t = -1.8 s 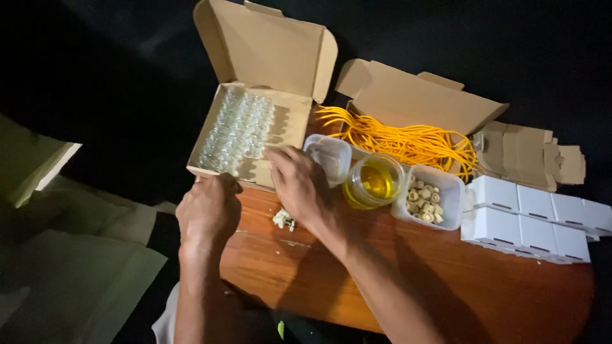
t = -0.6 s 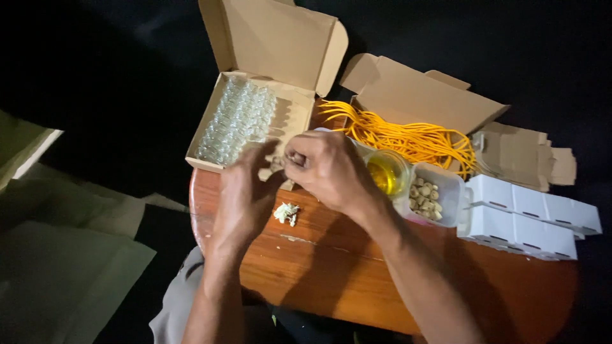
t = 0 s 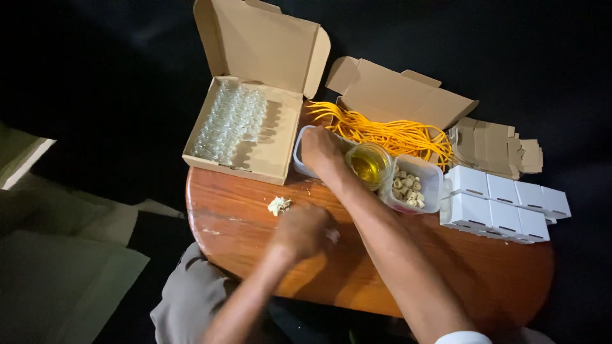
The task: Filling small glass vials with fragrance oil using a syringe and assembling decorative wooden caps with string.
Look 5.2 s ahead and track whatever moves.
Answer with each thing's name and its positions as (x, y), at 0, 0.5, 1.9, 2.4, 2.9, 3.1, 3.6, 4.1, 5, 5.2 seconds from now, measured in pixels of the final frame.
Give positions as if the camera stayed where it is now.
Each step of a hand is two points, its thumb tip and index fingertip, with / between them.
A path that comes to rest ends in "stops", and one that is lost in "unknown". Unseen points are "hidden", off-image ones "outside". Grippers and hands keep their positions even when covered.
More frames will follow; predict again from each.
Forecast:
small clear glass vial: (333, 235) (368, 234) hidden hidden (369, 239) stops
clear plastic syringe: hidden (358, 135) (409, 231) (393, 238) (390, 175) (387, 163) (369, 160) (365, 161) stops
left hand: (326, 244)/(332, 232) (358, 244)/(365, 236) (400, 243)/(406, 252) (393, 249)/(393, 244) (385, 185)/(387, 170) (384, 180)/(378, 172) (369, 164)/(365, 159) (351, 156)/(352, 163) (364, 152)/(352, 151) (366, 155)/(353, 155)
right hand: (309, 142)/(308, 149) (355, 146)/(361, 141) (425, 218)/(418, 214) (409, 232)/(406, 225) (409, 175)/(403, 166) (398, 159)/(394, 154) (377, 159)/(373, 156) (376, 165)/(369, 165) (373, 161)/(369, 168) (372, 159)/(372, 166)

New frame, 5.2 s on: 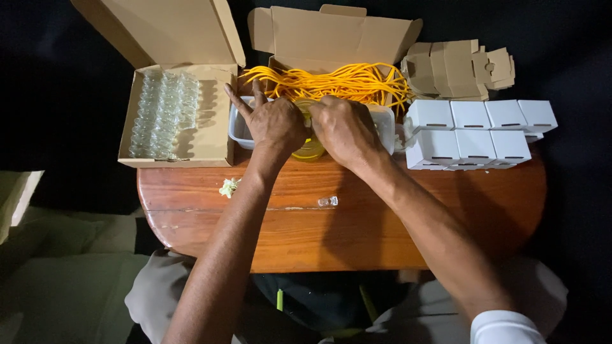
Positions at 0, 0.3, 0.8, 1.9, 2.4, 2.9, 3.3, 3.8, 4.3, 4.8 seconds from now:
small clear glass vial: (327, 202) (327, 202) (327, 202) (327, 202) (327, 202) (337, 193) (355, 198) (357, 206) stops
clear plastic syringe: (308, 122) (309, 120) (314, 115) (328, 103) (336, 108) (373, 105) (407, 178) (402, 180) (398, 183) (395, 183)
left hand: (300, 114)/(291, 117) (302, 114)/(289, 116) (306, 117)/(291, 115) (309, 123)/(298, 108) (332, 215)/(329, 197) (338, 203)/(338, 190) (359, 203)/(360, 194) (368, 216)/(366, 201) (373, 219)/(368, 206) (368, 220)/(365, 207)
right hand: (315, 117)/(317, 124) (316, 118)/(322, 123) (318, 102)/(326, 110) (327, 110)/(339, 57) (338, 112)/(355, 57) (365, 105)/(408, 48) (411, 172)/(435, 139) (398, 184)/(437, 144) (395, 187)/(434, 147) (390, 188)/(427, 148)

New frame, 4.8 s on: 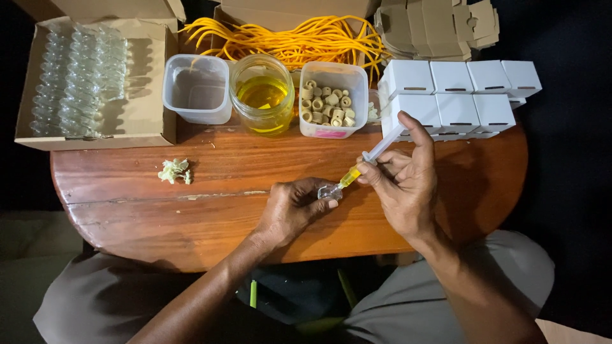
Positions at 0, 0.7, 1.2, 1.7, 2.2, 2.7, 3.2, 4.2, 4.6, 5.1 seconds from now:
left hand: (340, 203)/(336, 189) (342, 202)/(338, 189) (335, 190)/(334, 174) (334, 191)/(332, 178) (334, 191)/(332, 177) (335, 190)/(333, 177) (337, 192)/(334, 179) (336, 194)/(336, 184) stops
right hand: (362, 164)/(404, 114) (364, 168)/(406, 118) (367, 161)/(413, 116) (358, 162)/(399, 115) (356, 162)/(397, 114) (356, 163)/(395, 115) (354, 163)/(389, 114) stops

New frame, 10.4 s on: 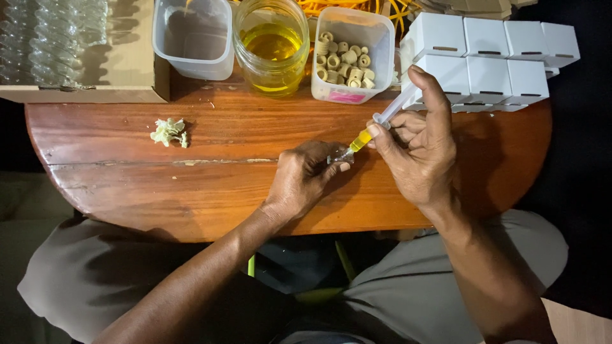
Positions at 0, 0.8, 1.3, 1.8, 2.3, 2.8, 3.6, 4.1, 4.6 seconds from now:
right hand: (371, 128)/(411, 73) (372, 128)/(410, 74) (371, 128)/(408, 73) (371, 127)/(409, 75) (370, 127)/(406, 75) (370, 127)/(406, 75) (369, 128)/(403, 77) stops

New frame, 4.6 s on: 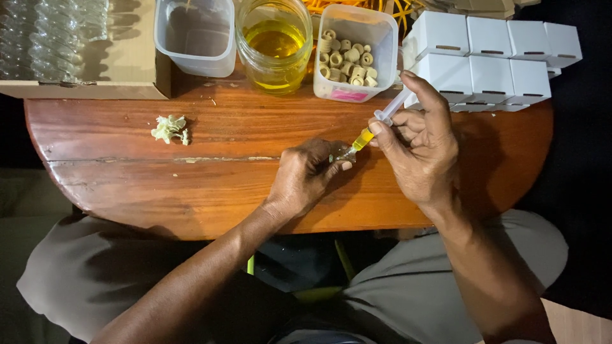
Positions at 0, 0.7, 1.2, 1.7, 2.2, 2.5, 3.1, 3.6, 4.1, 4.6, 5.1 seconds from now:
right hand: (372, 126)/(404, 77) (373, 126)/(401, 80) (374, 126)/(401, 81) (374, 126)/(399, 82) (373, 126)/(397, 83) (374, 126)/(397, 85) (375, 126)/(397, 86) (375, 126)/(394, 89) (375, 125)/(394, 88) (375, 126)/(393, 90) (375, 126)/(391, 94)

